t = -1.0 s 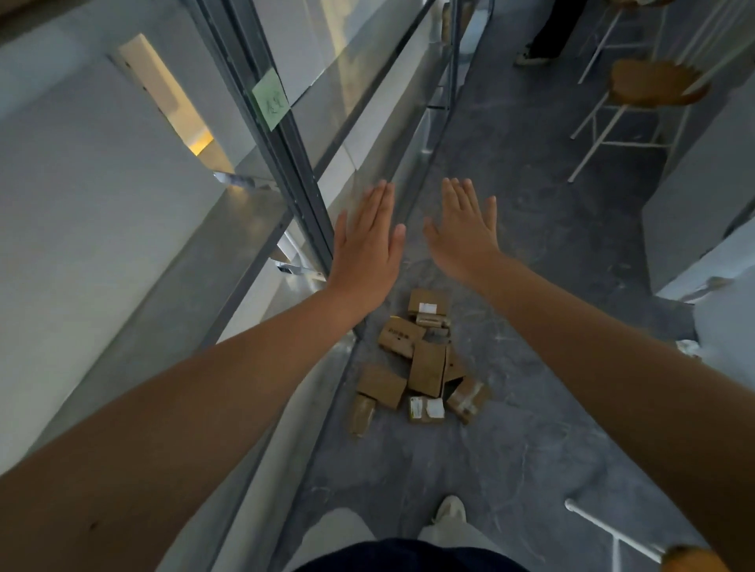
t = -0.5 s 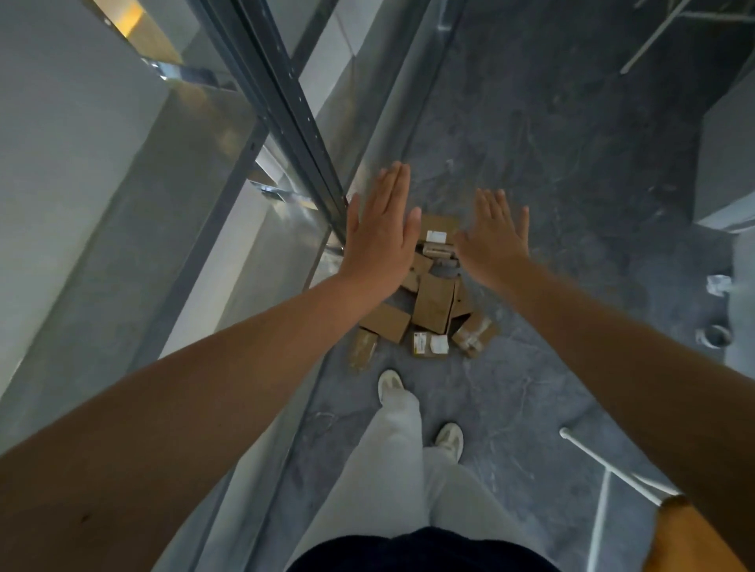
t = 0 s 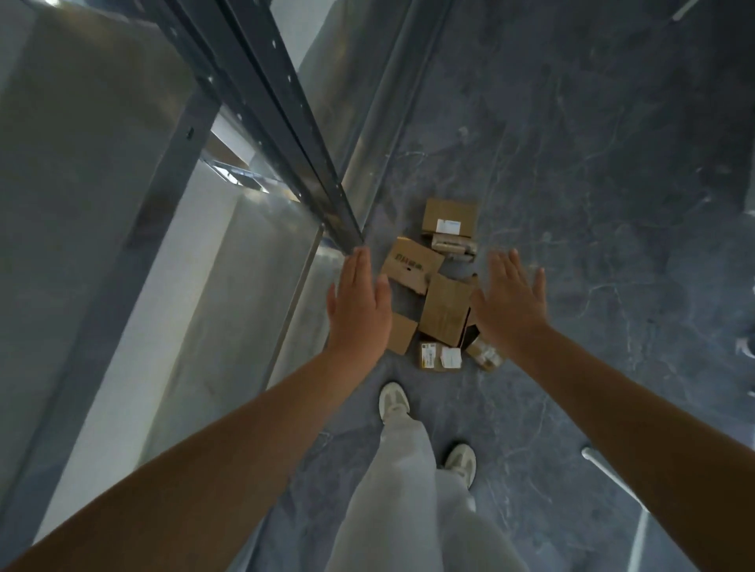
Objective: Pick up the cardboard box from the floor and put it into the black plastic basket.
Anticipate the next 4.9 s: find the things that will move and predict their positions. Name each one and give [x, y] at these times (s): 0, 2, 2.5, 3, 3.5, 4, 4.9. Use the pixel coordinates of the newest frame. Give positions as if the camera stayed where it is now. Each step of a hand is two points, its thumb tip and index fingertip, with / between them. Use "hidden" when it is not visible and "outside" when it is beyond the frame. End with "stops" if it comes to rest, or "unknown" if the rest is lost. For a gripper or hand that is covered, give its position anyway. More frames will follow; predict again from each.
small taped cardboard box with handwritten label: hidden [374, 331] outside hidden hidden hidden hidden
right hand: [479, 285]/[494, 248] [391, 319]/[393, 311] outside/[583, 8] unknown

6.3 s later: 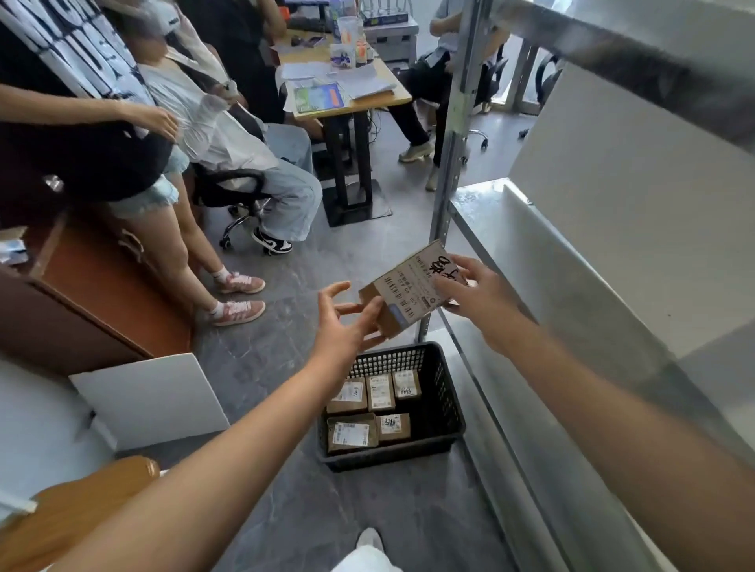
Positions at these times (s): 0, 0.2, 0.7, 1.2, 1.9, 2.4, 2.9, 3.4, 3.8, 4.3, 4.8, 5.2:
small taped cardboard box with handwritten label: [410, 289] [410, 262] [449, 236] [411, 297] [418, 365] [416, 366] [421, 369] [421, 364] [423, 365] [421, 364] [421, 364] hidden
left hand: [379, 300]/[358, 291] [388, 284]/[371, 282] [437, 280]/[422, 267] [406, 335]/[404, 332] [421, 391]/[417, 388] [419, 390]/[418, 386] [419, 389]/[419, 384] [418, 380]/[420, 367] [418, 368]/[419, 363] [411, 378]/[416, 369] [384, 265]/[379, 242] [355, 34]/outside
right hand: [436, 277]/[445, 253] [428, 268]/[443, 247] [442, 273]/[450, 258] [416, 331]/[421, 318] [426, 389]/[427, 383] [424, 387]/[426, 382] [431, 398]/[436, 386] [423, 397]/[422, 376] [423, 394]/[420, 376] [416, 381]/[417, 374] [394, 270]/[398, 241] [375, 36]/outside

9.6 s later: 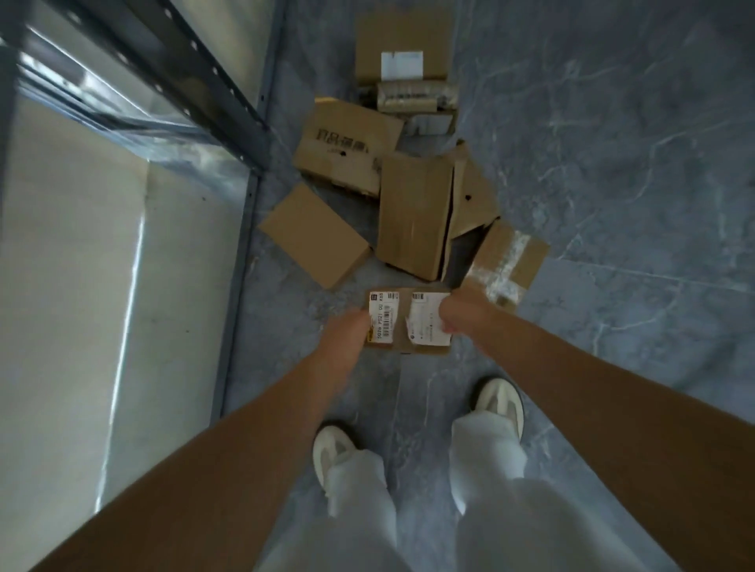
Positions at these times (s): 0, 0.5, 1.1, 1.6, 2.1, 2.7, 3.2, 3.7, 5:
small cardboard box with two white labels: [408, 320] hidden hidden hidden hidden hidden hidden hidden outside

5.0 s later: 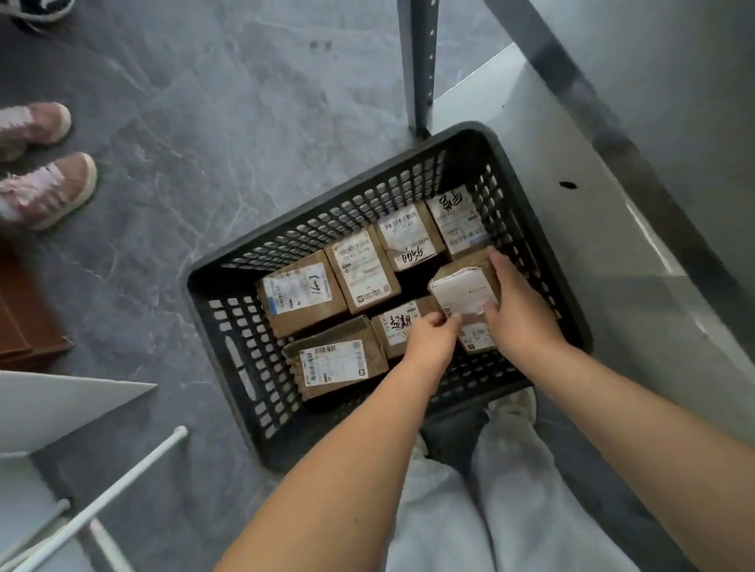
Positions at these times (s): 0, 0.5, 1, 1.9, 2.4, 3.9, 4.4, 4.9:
left hand: [459, 312]/[456, 319] [475, 321]/[469, 309] [456, 308]/[444, 290] unknown
right hand: [489, 297]/[493, 242] [488, 303]/[497, 267] [466, 315]/[474, 264] unknown

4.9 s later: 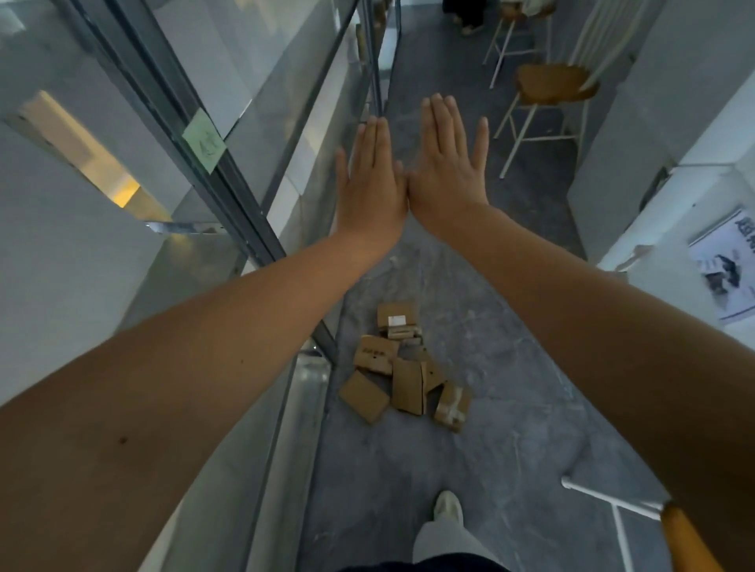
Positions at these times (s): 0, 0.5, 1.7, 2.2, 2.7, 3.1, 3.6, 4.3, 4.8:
cardboard box with scribbled label marked 7786: [365, 396] [365, 396] [364, 393] [361, 350] [375, 204] [302, 183] [88, 334] outside hidden
left hand: [389, 160]/[375, 119] [361, 242]/[350, 221] [351, 375]/[353, 382] [339, 336]/[344, 340] [333, 192]/[339, 203] [248, 236]/[236, 210] [28, 441]/outside unknown
right hand: [405, 158]/[434, 101] [407, 245]/[415, 209] [383, 404]/[383, 400] [387, 344]/[382, 346] [417, 186]/[420, 195] [345, 139]/[342, 158] [136, 258]/[143, 252] outside unknown

